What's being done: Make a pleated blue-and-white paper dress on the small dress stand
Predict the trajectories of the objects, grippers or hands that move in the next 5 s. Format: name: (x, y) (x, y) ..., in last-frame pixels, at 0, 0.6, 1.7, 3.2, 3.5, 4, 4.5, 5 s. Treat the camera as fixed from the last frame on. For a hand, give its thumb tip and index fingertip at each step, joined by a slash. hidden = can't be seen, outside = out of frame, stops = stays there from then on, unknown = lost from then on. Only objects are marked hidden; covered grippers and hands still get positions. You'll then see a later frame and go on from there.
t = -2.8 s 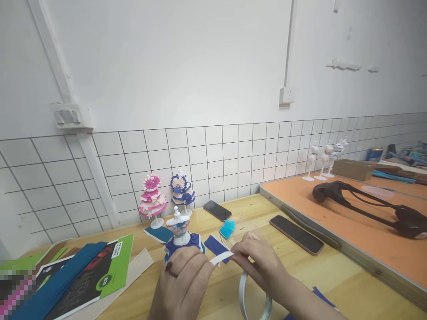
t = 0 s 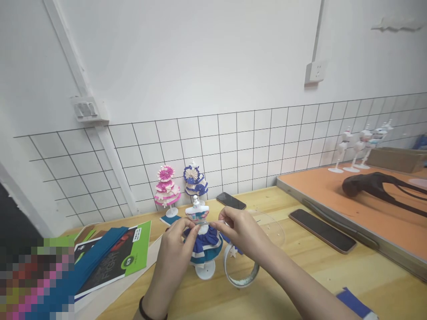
small dress stand with blue-and-white pleated skirt: (202, 238) (206, 239) (220, 268) (228, 282) (223, 287) (221, 261) (221, 248) (215, 258)
roll of white tape: (242, 264) (241, 263) (258, 275) (295, 279) (297, 288) (277, 285) (255, 276) (249, 290)
left hand: (197, 224)/(196, 233) (198, 227)/(197, 234) (208, 240)/(203, 251) (212, 249)/(205, 251) (214, 249)/(208, 252) (206, 237)/(200, 246) (213, 238)/(208, 248) (219, 238)/(216, 224)
right hand: (213, 222)/(224, 229) (214, 222)/(224, 229) (222, 243)/(232, 243) (226, 261)/(228, 242) (228, 268)/(218, 251) (220, 240)/(223, 238) (218, 227)/(221, 225) (212, 236)/(212, 228)

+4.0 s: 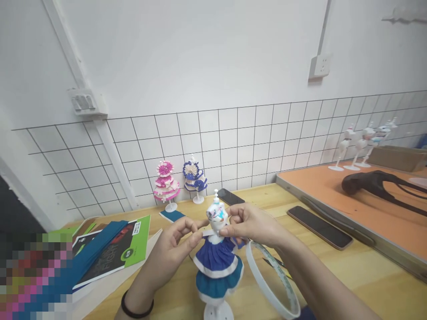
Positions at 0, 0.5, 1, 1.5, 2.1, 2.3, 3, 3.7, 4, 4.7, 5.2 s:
small dress stand with blue-and-white pleated skirt: (217, 254) (218, 241) (212, 250) (210, 243) (195, 234) (190, 229) (179, 249) (186, 261) (186, 259) (198, 245) (202, 238)
roll of white tape: (272, 279) (251, 270) (244, 283) (230, 250) (223, 279) (220, 291) (214, 275) (215, 256) (228, 267) (229, 256) (226, 252)
left hand: (204, 231)/(197, 240) (210, 232)/(205, 242) (217, 233)/(214, 219) (213, 233)/(214, 220) (178, 238)/(195, 224) (177, 237)/(189, 223) (183, 234)/(183, 207) (191, 242)/(188, 211) (193, 240)/(190, 213) (196, 229)/(197, 226) (203, 227)/(205, 222)
right hand: (218, 234)/(220, 232) (216, 221)/(219, 220) (209, 230)/(210, 223) (225, 237)/(215, 226) (196, 249)/(202, 251) (195, 250)/(195, 250) (192, 240)/(195, 249) (200, 240)/(201, 253) (199, 239)/(203, 251) (208, 231)/(215, 244) (212, 225)/(221, 235)

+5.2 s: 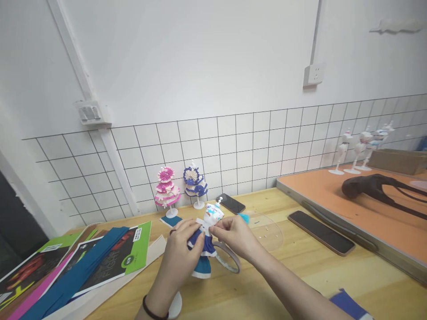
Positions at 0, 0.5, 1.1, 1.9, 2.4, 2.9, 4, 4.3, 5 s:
small dress stand with blue-and-white pleated skirt: (202, 244) (201, 238) (197, 232) (194, 237) (195, 250) (198, 255) (197, 262) (198, 264) (200, 271)
roll of white tape: (225, 258) (224, 260) (218, 268) (221, 259) (221, 249) (225, 252) (224, 262) (225, 264) (225, 270)
left hand: (203, 232)/(205, 227) (203, 234)/(201, 228) (197, 231)/(197, 224) (199, 231)/(195, 225) (203, 233)/(200, 229) (207, 236)/(205, 232) (195, 243)/(196, 230) (196, 244)/(197, 229) (198, 238)/(200, 241)
right hand: (211, 230)/(220, 240) (211, 235)/(217, 245) (202, 233)/(202, 237) (203, 232)/(205, 237) (206, 233)/(207, 238) (207, 231)/(207, 238) (202, 240)/(207, 245) (205, 242)/(217, 233) (206, 251)/(204, 231)

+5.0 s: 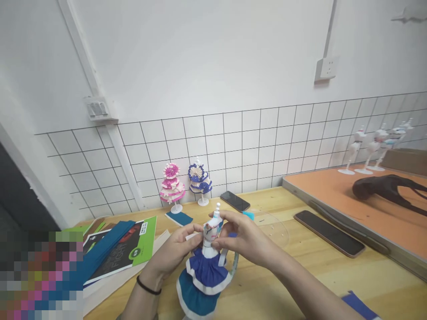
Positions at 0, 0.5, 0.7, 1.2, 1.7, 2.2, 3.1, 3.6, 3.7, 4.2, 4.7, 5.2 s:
small dress stand with blue-and-white pleated skirt: (207, 266) (203, 254) (205, 251) (212, 250) (216, 241) (210, 252) (214, 262) (208, 263) (204, 263) (188, 258) (177, 250) (171, 277)
roll of white tape: (232, 267) (227, 257) (230, 257) (229, 256) (232, 250) (229, 259) (249, 286) (244, 281) (239, 274) (211, 276) (186, 275) (193, 277)
left hand: (204, 234)/(206, 237) (201, 224)/(199, 239) (200, 224)/(199, 235) (220, 248)/(223, 262) (235, 266)/(235, 275) (214, 233)/(209, 221) (217, 241)/(216, 233) (214, 238)/(216, 232) (209, 236)/(213, 230) (194, 244)/(202, 243) (185, 240)/(195, 235) (186, 249)/(191, 254)
right hand: (212, 247)/(210, 227) (214, 235)/(211, 216) (216, 232)/(214, 220) (220, 228)/(217, 220) (219, 232)/(218, 221) (221, 237)/(215, 223) (224, 237)/(218, 231) (223, 241)/(213, 229) (222, 242)/(210, 225) (210, 260)/(201, 239) (190, 272)/(191, 275) (197, 290)/(198, 295)

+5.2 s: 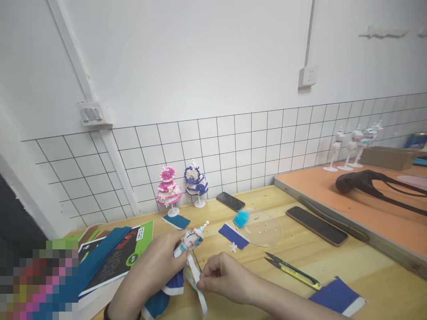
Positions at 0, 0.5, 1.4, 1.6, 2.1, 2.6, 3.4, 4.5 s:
small dress stand with blue-and-white pleated skirt: (173, 276) (174, 280) (181, 274) (181, 271) (184, 270) (186, 272) (190, 274) (195, 258)
roll of white tape: (193, 276) (193, 280) (199, 284) (204, 284) (202, 283) (203, 284) (206, 286) (212, 284)
yellow-and-black thread snips: (294, 271) (286, 265) (224, 262) (231, 266) (225, 280) (227, 286) (224, 292) (230, 249)
left hand: (186, 248)/(191, 252) (194, 250)/(197, 255) (201, 253)/(202, 263) (198, 252)/(200, 262) (199, 253)/(205, 261) unknown
right hand: (198, 287)/(199, 292) (293, 271)/(287, 281) (225, 265)/(220, 268) (225, 288)/(219, 282) (214, 299)/(227, 308) (209, 298)/(210, 310) (211, 305)/(203, 309) (223, 250)/(236, 266)

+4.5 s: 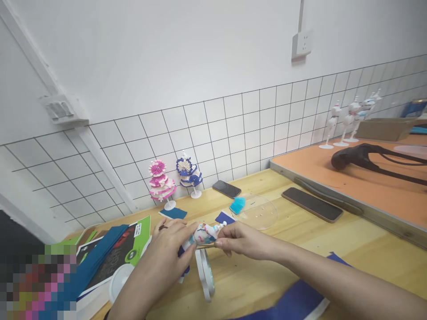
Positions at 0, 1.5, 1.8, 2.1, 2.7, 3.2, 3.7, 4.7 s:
small dress stand with blue-and-white pleated skirt: (185, 252) (187, 247) (186, 248) (178, 249) (205, 283) (222, 266) (203, 254) (144, 231)
roll of white tape: (206, 275) (211, 268) (209, 278) (210, 267) (237, 257) (237, 257) (237, 257) (199, 214)
yellow-and-black thread snips: (213, 245) (215, 245) (215, 247) (222, 240) (266, 242) (289, 244) (313, 225) (315, 227)
left hand: (195, 240)/(206, 232) (197, 241)/(206, 235) (194, 239)/(207, 229) (188, 233)/(193, 217) (209, 258)/(223, 243) (228, 246)/(234, 239) (205, 229)/(211, 221) (126, 214)/(132, 198)
right hand: (214, 242)/(229, 255) (216, 246)/(233, 256) (215, 248)/(223, 254) (219, 242)/(222, 244) (265, 242)/(269, 249) (289, 245)/(285, 242) (309, 222)/(309, 228) (196, 224)/(197, 225)

